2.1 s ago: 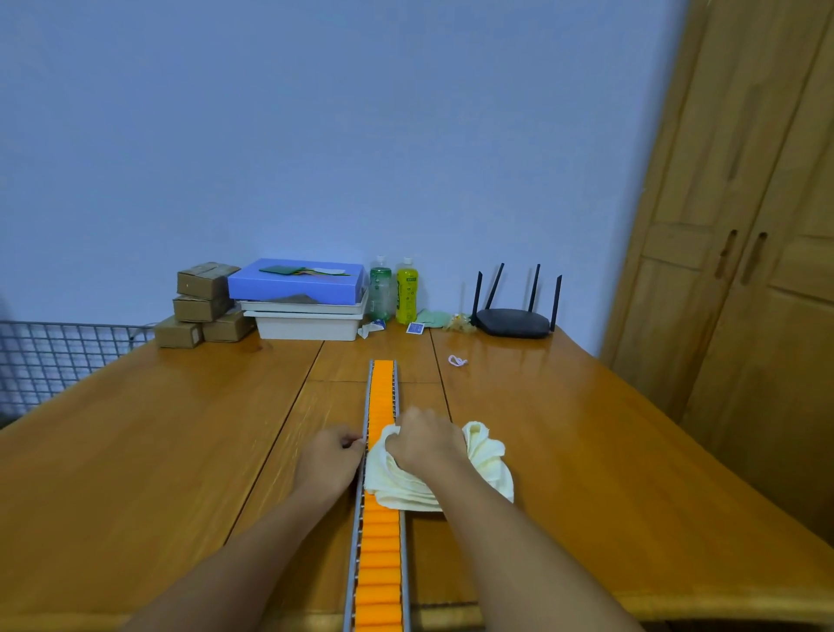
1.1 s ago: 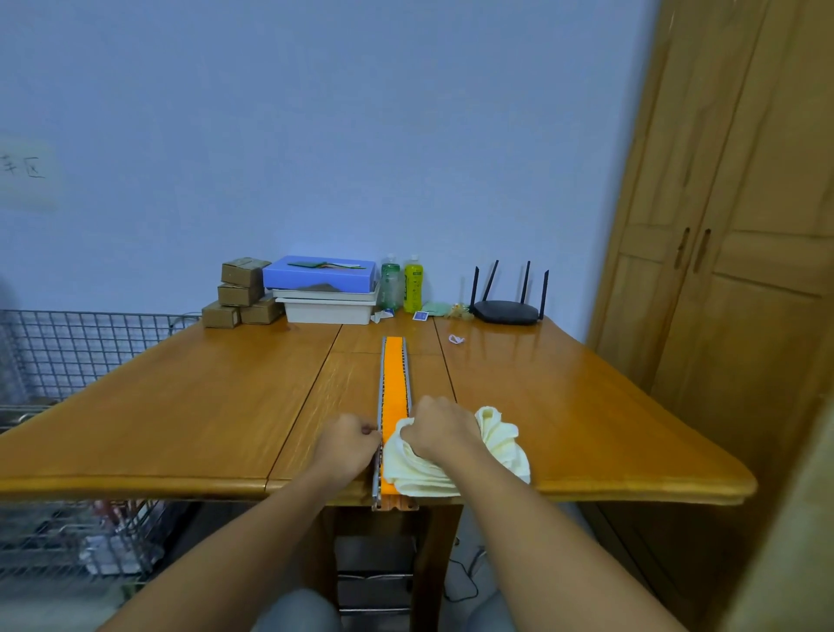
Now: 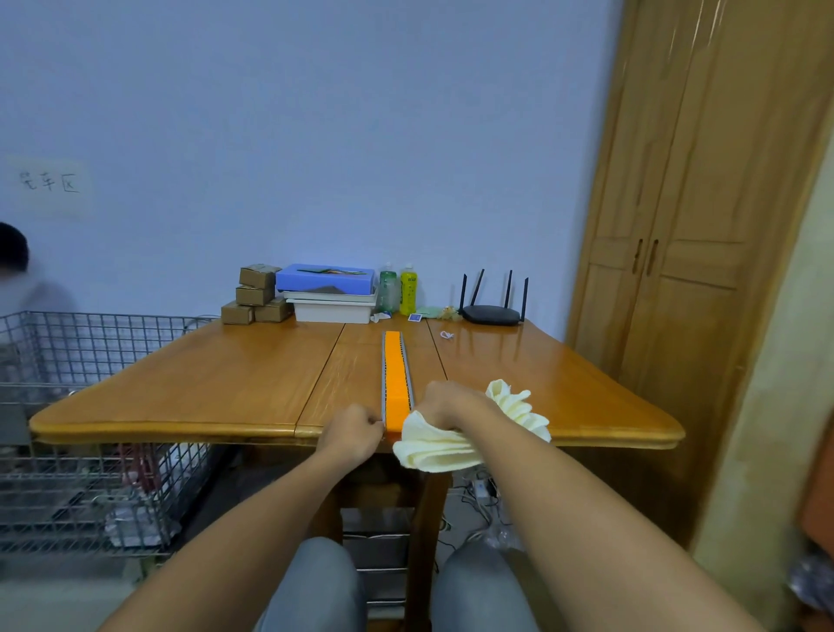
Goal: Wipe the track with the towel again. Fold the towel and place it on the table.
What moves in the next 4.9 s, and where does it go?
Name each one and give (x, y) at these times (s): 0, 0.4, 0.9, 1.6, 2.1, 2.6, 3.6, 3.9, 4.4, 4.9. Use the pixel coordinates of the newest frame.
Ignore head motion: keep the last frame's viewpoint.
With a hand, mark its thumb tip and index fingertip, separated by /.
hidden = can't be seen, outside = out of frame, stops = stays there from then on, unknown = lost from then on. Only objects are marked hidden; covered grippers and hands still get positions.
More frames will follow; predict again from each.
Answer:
white towel: (467, 431) (452, 420) (397, 355) (370, 312) (350, 331) (356, 347) (350, 358) (348, 363) (345, 375) (342, 388)
left hand: (379, 422)/(383, 428) (375, 389)/(378, 415) (388, 338)/(408, 341) (370, 290)/(364, 287) (362, 308)/(369, 301) (382, 326)/(380, 318) (373, 343)/(376, 348) (376, 347)/(380, 346) (375, 358)/(383, 349) (373, 368)/(382, 359)
right hand: (411, 416)/(428, 417) (407, 387)/(424, 396) (400, 297)/(395, 309) (392, 290)/(388, 294) (422, 311)/(419, 315) (402, 338)/(401, 341) (401, 342)/(395, 342) (402, 342)/(400, 343) (405, 351)/(404, 352) (408, 363)/(404, 365)

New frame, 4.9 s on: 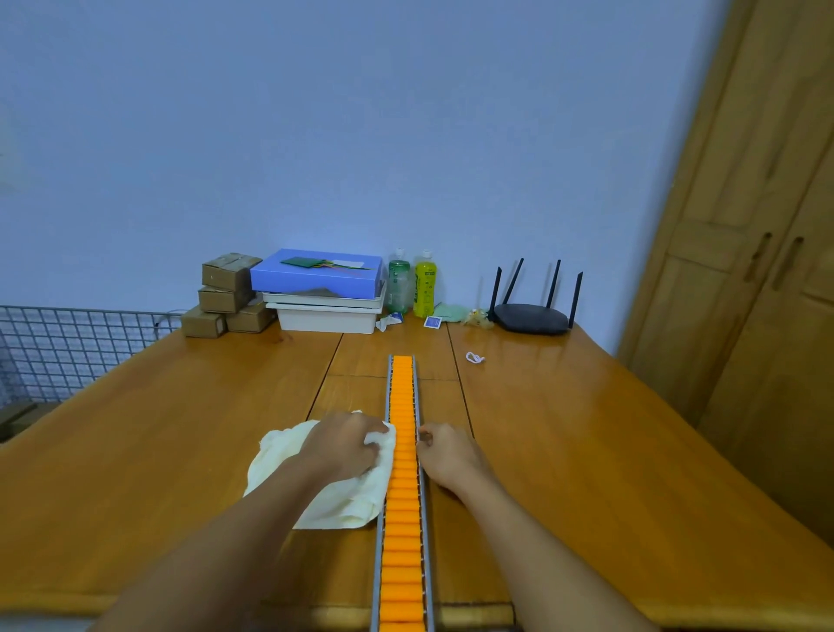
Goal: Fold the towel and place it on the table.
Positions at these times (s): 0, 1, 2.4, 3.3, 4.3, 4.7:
white towel: (323, 474) (293, 574) outside outside (414, 418) (429, 414)
left hand: (370, 442)/(385, 422) (360, 522)/(380, 494) outside/(376, 613) (365, 478)/(374, 457) (346, 304)/(366, 305) (365, 325)/(385, 332)
right hand: (422, 438)/(416, 434) (428, 510)/(420, 521) (434, 609)/(443, 628) (370, 520)/(353, 514) (453, 372)/(456, 353) (501, 353)/(487, 343)

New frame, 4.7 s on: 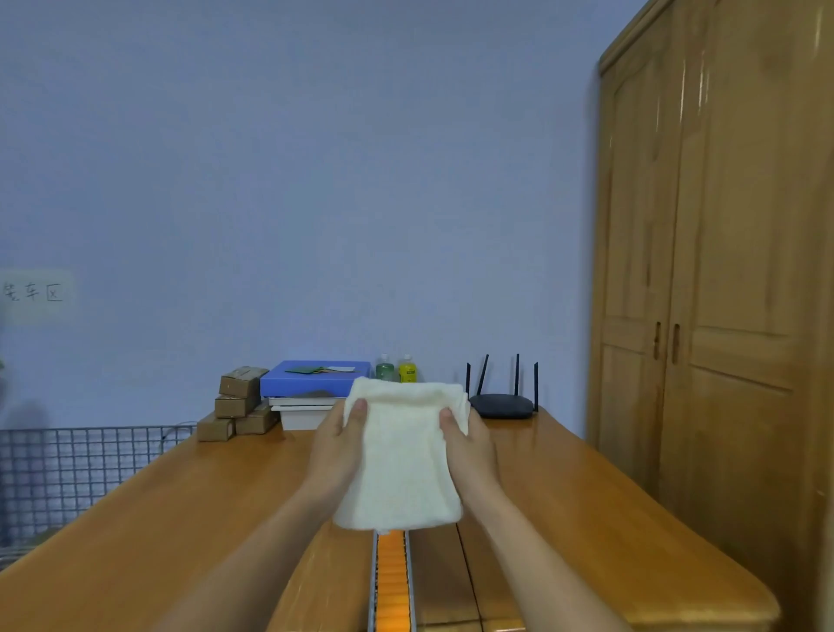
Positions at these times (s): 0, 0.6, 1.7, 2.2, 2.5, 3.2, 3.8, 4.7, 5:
white towel: (401, 453) (413, 444) (395, 434) (408, 441) (406, 443) (403, 448) (406, 460) (468, 485) (491, 506)
left hand: (358, 395)/(371, 401) (348, 402)/(367, 414) (371, 381)/(385, 384) (366, 377)/(376, 392) (357, 382)/(373, 390) (354, 386)/(371, 395) (364, 405)/(369, 415) (416, 429)/(420, 436) (440, 449)/(435, 462)
right hand: (445, 410)/(437, 405) (458, 396)/(451, 400) (432, 402)/(433, 383) (449, 385)/(448, 407) (452, 385)/(453, 418) (450, 390)/(450, 422) (451, 392)/(455, 427) (509, 434)/(499, 447) (530, 455)/(524, 464)

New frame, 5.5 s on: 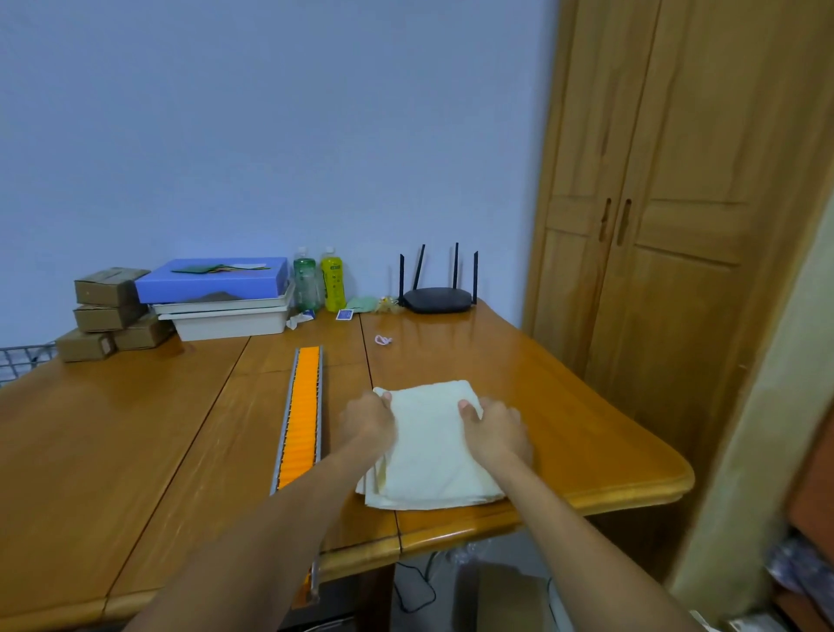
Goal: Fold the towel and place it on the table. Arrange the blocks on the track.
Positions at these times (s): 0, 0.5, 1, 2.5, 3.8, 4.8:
left hand: (382, 391)/(375, 409) (383, 411)/(373, 419) (294, 375)/(298, 375) (288, 374)/(298, 369) (271, 405)/(285, 408) (258, 453)/(274, 456)
right hand: (468, 396)/(477, 405) (453, 413)/(471, 412) (399, 370)/(405, 355) (290, 353)/(304, 357) (271, 394)/(292, 383) (253, 441)/(285, 416)

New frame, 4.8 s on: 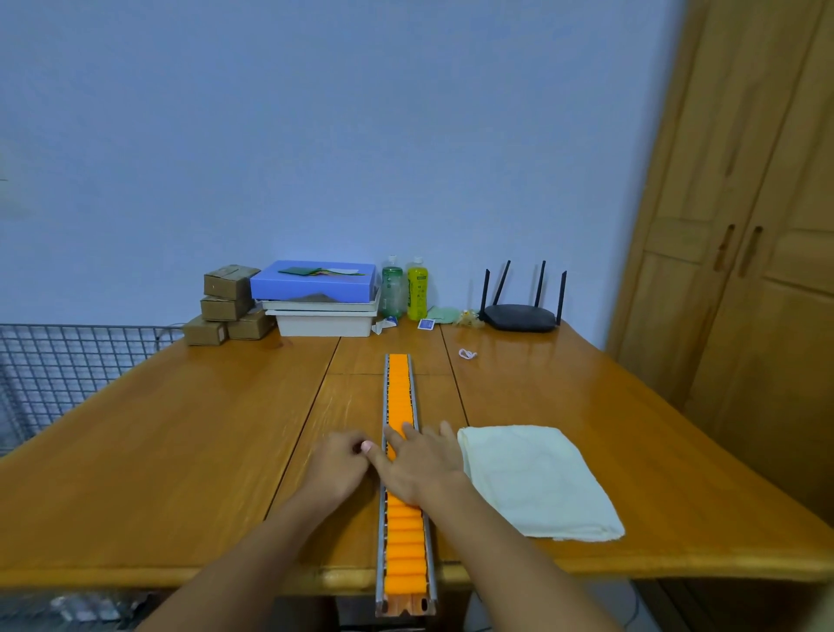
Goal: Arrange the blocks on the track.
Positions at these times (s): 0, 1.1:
left hand: (363, 453)/(377, 458) (366, 542)/(369, 554)
right hand: (366, 442)/(387, 420) (361, 546)/(390, 496)

